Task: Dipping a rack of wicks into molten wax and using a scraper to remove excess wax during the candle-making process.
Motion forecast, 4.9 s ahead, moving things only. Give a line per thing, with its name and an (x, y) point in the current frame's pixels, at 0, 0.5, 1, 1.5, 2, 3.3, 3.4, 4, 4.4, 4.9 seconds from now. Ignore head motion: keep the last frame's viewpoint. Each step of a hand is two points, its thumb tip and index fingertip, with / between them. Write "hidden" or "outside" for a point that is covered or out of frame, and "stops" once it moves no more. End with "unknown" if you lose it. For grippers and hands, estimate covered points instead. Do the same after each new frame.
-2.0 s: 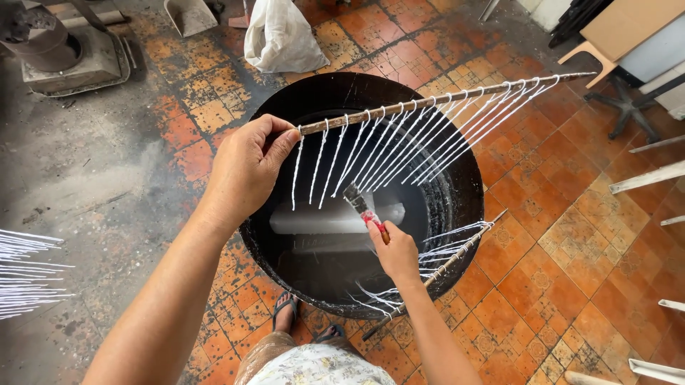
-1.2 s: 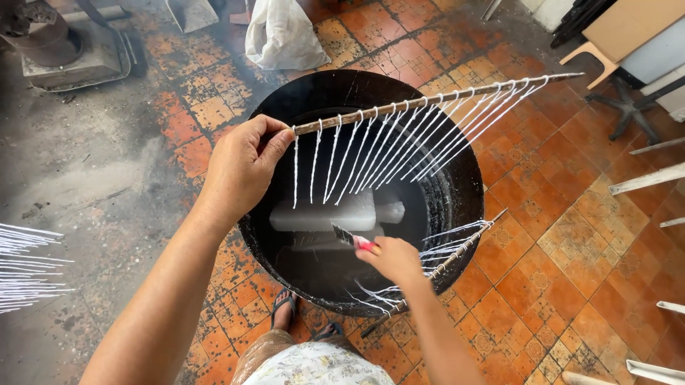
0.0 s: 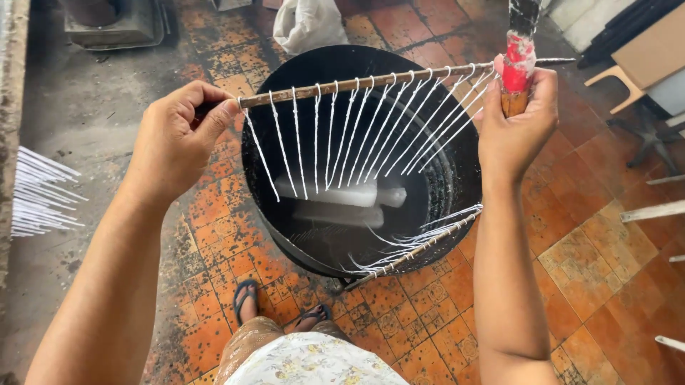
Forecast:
wooden rod with white wicks: (369, 82) (153, 49) outside outside outside outside outside outside stops
metal scraper with red and wooden handle: (519, 56) (515, 53) (53, 28) outside outside outside outside outside outside outside
left hand: (234, 106)/(236, 119) outside unknown
right hand: (496, 82)/(507, 80) (495, 11)/(512, 18) outside outside outside outside outside outside outside outside

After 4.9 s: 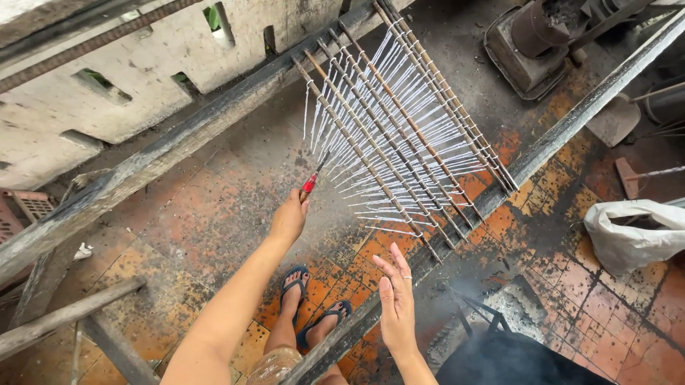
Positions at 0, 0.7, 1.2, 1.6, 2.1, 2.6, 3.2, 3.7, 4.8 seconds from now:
metal scraper with red and wooden handle: (312, 181) (282, 226) outside outside outside outside outside outside outside
left hand: (306, 201)/(301, 197) (280, 239)/(273, 243) outside outside outside outside outside outside outside
right hand: (384, 280)/(372, 259) (405, 320)/(399, 295) outside outside outside outside outside outside outside

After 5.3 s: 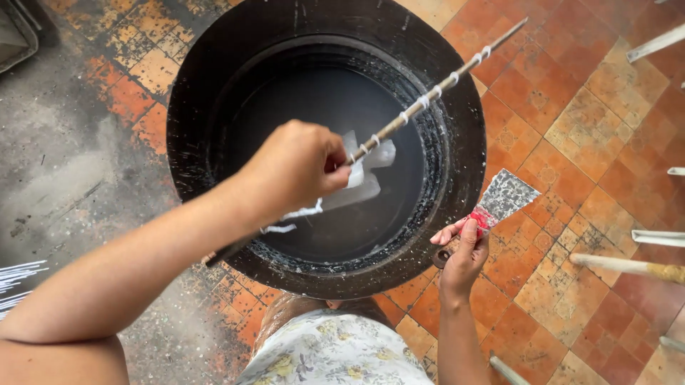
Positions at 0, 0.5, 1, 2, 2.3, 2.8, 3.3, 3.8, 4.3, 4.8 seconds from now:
wooden rod with white wicks: (362, 152) (390, 219) (381, 221) (378, 220) (386, 212) (364, 115) (307, 88) (304, 87) (301, 96) (300, 95)
metal scraper with red and wooden handle: (482, 219) (504, 245) (507, 254) (496, 247) (494, 243) (450, 218) (393, 189) (377, 173) stops
left hand: (346, 170)/(335, 171) (369, 234)/(362, 236) (364, 235)/(357, 234) (362, 232)/(358, 231) (365, 228)/(361, 225) (340, 134)/(331, 130) (291, 99)/(290, 99) (289, 90)/(289, 94) (283, 105)/(284, 109) (282, 103)/(284, 105)
right hand: (474, 221)/(456, 226) (495, 248)/(476, 252) (500, 257)/(482, 261) (488, 249)/(471, 253) (487, 246)/(470, 251) (443, 222)/(429, 234) (382, 197)/(379, 206) (365, 183)/(366, 187) stops

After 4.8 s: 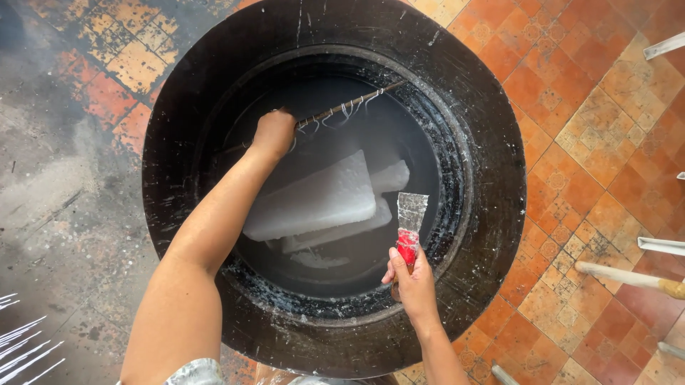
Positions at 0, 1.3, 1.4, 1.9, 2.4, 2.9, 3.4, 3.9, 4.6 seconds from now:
wooden rod with white wicks: (308, 122) (325, 106) (323, 112) (316, 122) (323, 119) (316, 112) (318, 123) stops
left hand: (286, 129)/(288, 131) (302, 111)/(300, 114) (300, 117)/(297, 122) (301, 127)/(298, 130) (305, 125)/(300, 131) (292, 115)/(292, 119) (302, 129)/(296, 128) stops

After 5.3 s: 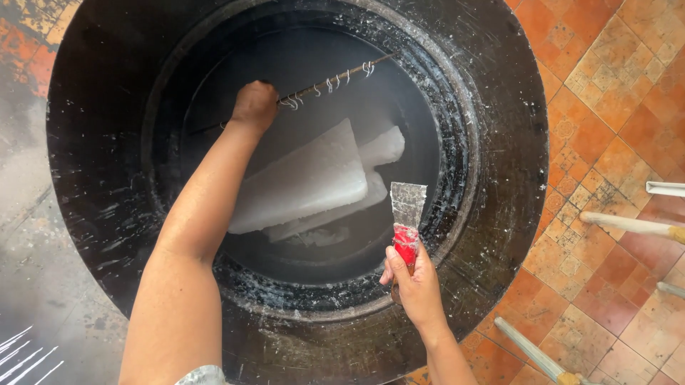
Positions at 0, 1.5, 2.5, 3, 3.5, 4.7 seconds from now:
wooden rod with white wicks: (293, 96) (289, 99) (273, 125) (363, 352) (358, 371) (354, 377)
metal scraper with red and wooden handle: (406, 231) (403, 227) (552, 66) (600, 327) (567, 342) (563, 337)
left hand: (267, 101)/(266, 105) (273, 108)/(265, 104) (183, 110)/(206, 139) outside/(337, 356) outside/(354, 366) outside
right hand: (391, 249)/(391, 261) (389, 244)/(387, 250) (524, 117)/(532, 58) (537, 368)/(550, 323) (527, 382)/(527, 319) (522, 370)/(523, 327)

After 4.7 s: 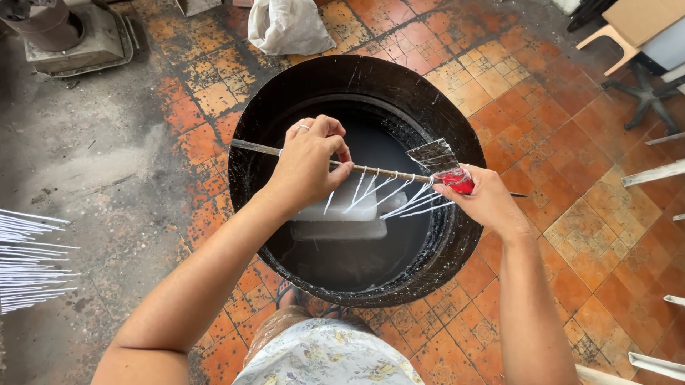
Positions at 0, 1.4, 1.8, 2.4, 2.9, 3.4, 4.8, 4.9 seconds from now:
metal scraper with red and wooden handle: (452, 176) (455, 179) (454, 183) (452, 182) (451, 181) (455, 181) (508, 169) (508, 171)
left hand: (348, 168)/(342, 165) (348, 182)/(358, 171) (329, 179)/(331, 172) (333, 177)/(328, 170) (327, 177)/(341, 170) (300, 172)/(308, 162) (257, 151)/(263, 146) (256, 150)/(262, 144)
right hand: (436, 192)/(440, 181) (439, 194)/(440, 184) (438, 196)/(440, 186) (437, 197)/(440, 186) (435, 197)/(439, 185) (437, 196)/(440, 189) (491, 179)/(492, 167) (490, 179)/(490, 168)

